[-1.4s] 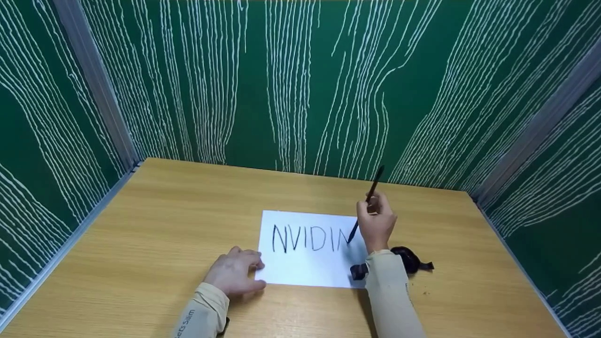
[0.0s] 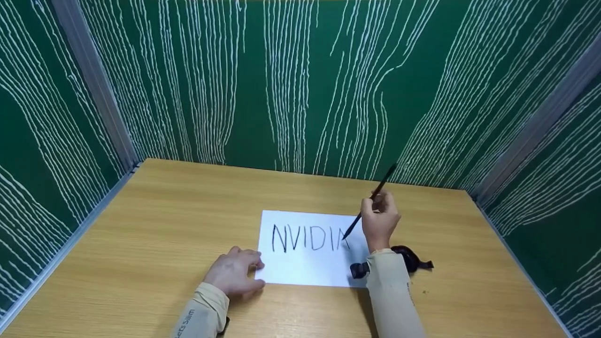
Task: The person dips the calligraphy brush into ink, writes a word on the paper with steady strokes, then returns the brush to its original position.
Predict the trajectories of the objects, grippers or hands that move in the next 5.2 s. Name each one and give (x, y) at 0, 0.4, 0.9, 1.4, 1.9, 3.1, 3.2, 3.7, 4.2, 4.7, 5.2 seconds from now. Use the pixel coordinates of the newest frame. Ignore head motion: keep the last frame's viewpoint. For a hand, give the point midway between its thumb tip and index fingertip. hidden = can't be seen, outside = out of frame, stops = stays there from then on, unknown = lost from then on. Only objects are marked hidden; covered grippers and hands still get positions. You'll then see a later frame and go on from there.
black calligraphy brush: (369, 202) (367, 203) (366, 204) (368, 204) (370, 204) (369, 198) (369, 197) (360, 200) (377, 200) (400, 198) (414, 212)
right hand: (382, 194) (380, 194) (379, 195) (380, 195) (382, 196) (385, 188) (384, 187) (377, 185) (394, 181) (415, 180) (423, 193)

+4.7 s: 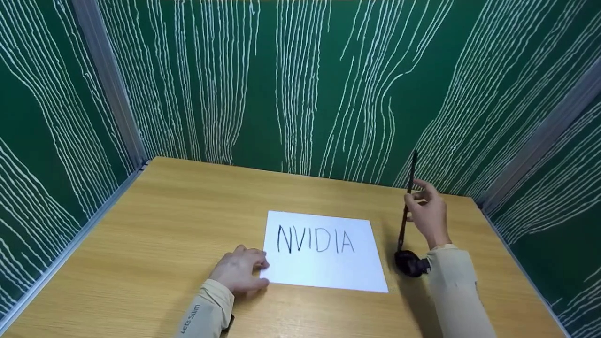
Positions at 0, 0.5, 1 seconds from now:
black calligraphy brush: (407, 203) (420, 217) (419, 234)
right hand: (422, 185) (429, 199) (424, 216)

